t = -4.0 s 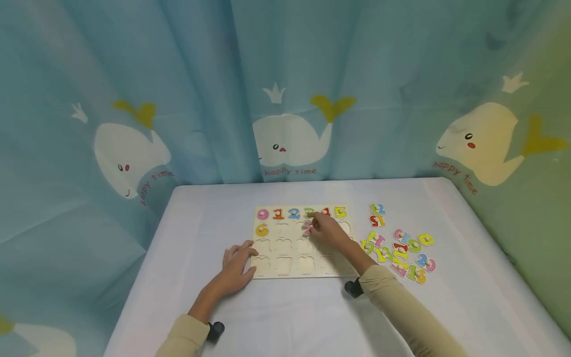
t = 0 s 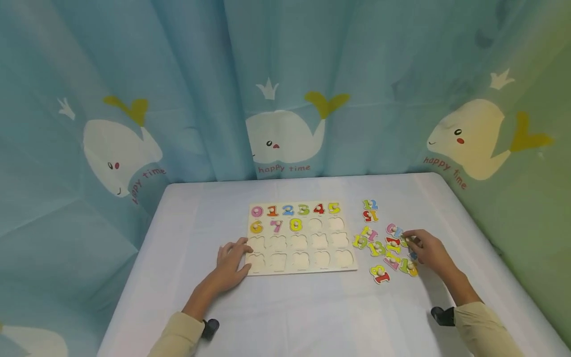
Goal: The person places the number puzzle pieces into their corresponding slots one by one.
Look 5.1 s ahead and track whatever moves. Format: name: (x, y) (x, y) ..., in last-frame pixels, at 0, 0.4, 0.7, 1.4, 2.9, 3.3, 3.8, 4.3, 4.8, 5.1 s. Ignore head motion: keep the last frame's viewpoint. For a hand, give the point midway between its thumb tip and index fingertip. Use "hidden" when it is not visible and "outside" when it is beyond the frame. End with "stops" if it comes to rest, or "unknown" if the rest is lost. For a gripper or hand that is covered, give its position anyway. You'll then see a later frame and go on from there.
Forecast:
green number 9 piece: (407, 242) (391, 231) (335, 227) (313, 223) stops
blue and pink number 10 piece: (394, 231) (394, 231) (394, 231) (394, 231) (333, 225) stops
yellow and red number 11 piece: (393, 246) (393, 246) (393, 246) (393, 246) (393, 246) (393, 246) (384, 240) (376, 235) (313, 239) (276, 242)
right hand: (406, 241) (384, 225) (338, 221) (316, 221) (333, 217) (333, 217) (383, 234) (368, 230) (270, 238) (277, 240)

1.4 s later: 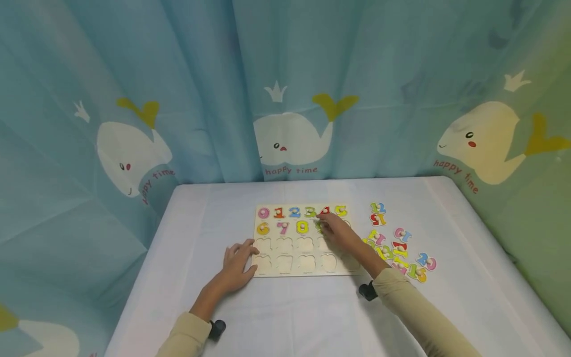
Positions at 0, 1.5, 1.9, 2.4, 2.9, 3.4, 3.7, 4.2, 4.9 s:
blue and pink number 10 piece: (403, 235) (340, 228) stops
yellow and red number 11 piece: (400, 250) (400, 250) (400, 250) (392, 244) (384, 239) (320, 242) (283, 244) (263, 245) (264, 245)
right hand: (323, 224) (340, 220) (340, 220) (391, 238) (375, 234) (276, 239) (283, 242) (263, 244) (289, 240)

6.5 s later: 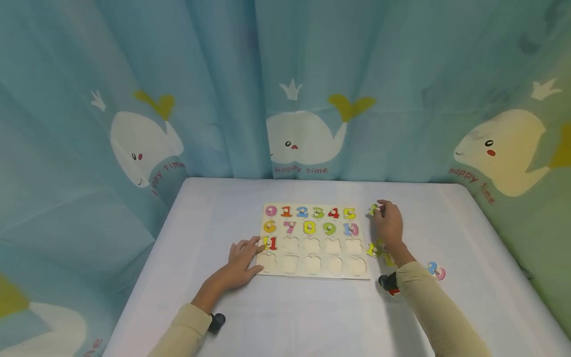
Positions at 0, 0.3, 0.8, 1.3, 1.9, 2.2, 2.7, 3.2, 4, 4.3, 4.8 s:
green and blue number 12 piece: (375, 210) (310, 241) (289, 244) stops
yellow and green number 13 piece: (389, 258) (389, 258) (389, 258) (389, 258) (389, 258) (389, 258) (389, 258) (389, 258) (337, 255) (321, 258) (321, 251)
right hand: (374, 208) (312, 234) (285, 242) (286, 241) (334, 227) (381, 232) (392, 239) (411, 252) (338, 250) (318, 246) (321, 247)

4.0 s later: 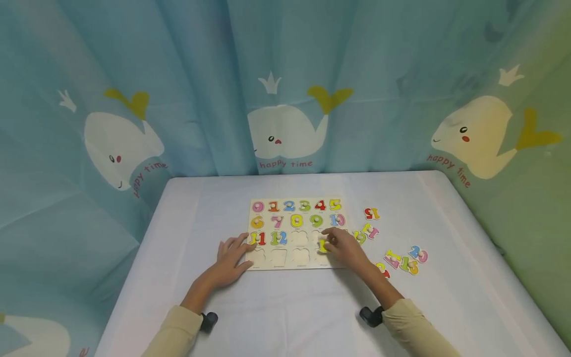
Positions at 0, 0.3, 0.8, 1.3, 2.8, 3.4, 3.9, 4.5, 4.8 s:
yellow and green number 13 piece: (325, 246) (309, 249) (308, 243) (299, 238) stops
pink and yellow number 14 piece: (370, 231) (370, 231) (370, 231) (370, 231) (318, 236) stops
red and yellow number 15 piece: (371, 213) (371, 213) (371, 213) (371, 213) (371, 213) (371, 213) (371, 213) (371, 212) (362, 222)
right hand: (326, 240) (305, 239) (308, 239) (298, 232) (315, 234) (336, 231) (389, 228) (371, 209) (359, 218)

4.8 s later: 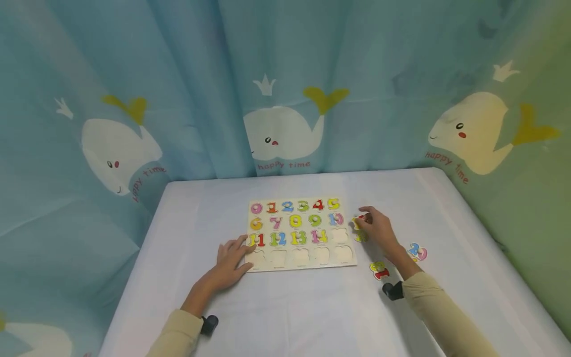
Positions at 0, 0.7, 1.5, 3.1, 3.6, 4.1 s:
red and yellow number 15 piece: (360, 221) (342, 232) stops
yellow and green number 19 piece: (360, 236) (361, 236) (361, 236) (273, 252) (367, 241) (367, 241)
right hand: (358, 217) (343, 225) (360, 232) (275, 249) (382, 236) unknown

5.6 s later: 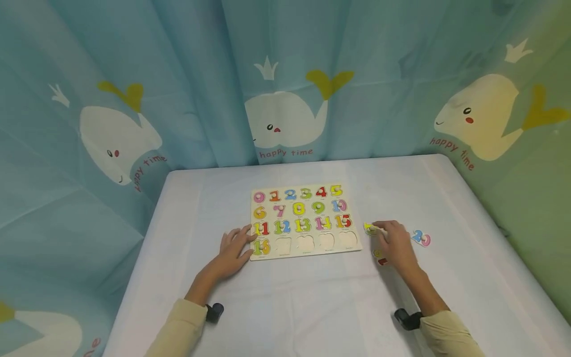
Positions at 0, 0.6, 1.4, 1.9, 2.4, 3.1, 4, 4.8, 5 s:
yellow and pink number 17 piece: (378, 231) (337, 236) (281, 244) stops
red and yellow number 18 piece: (381, 257) (381, 257) (381, 257) (381, 257) (381, 257) (348, 247) (305, 243) stops
yellow and green number 19 piece: (369, 229) (369, 229) (369, 229) (369, 229) (369, 229) (369, 229) (370, 229) (331, 239) (327, 241)

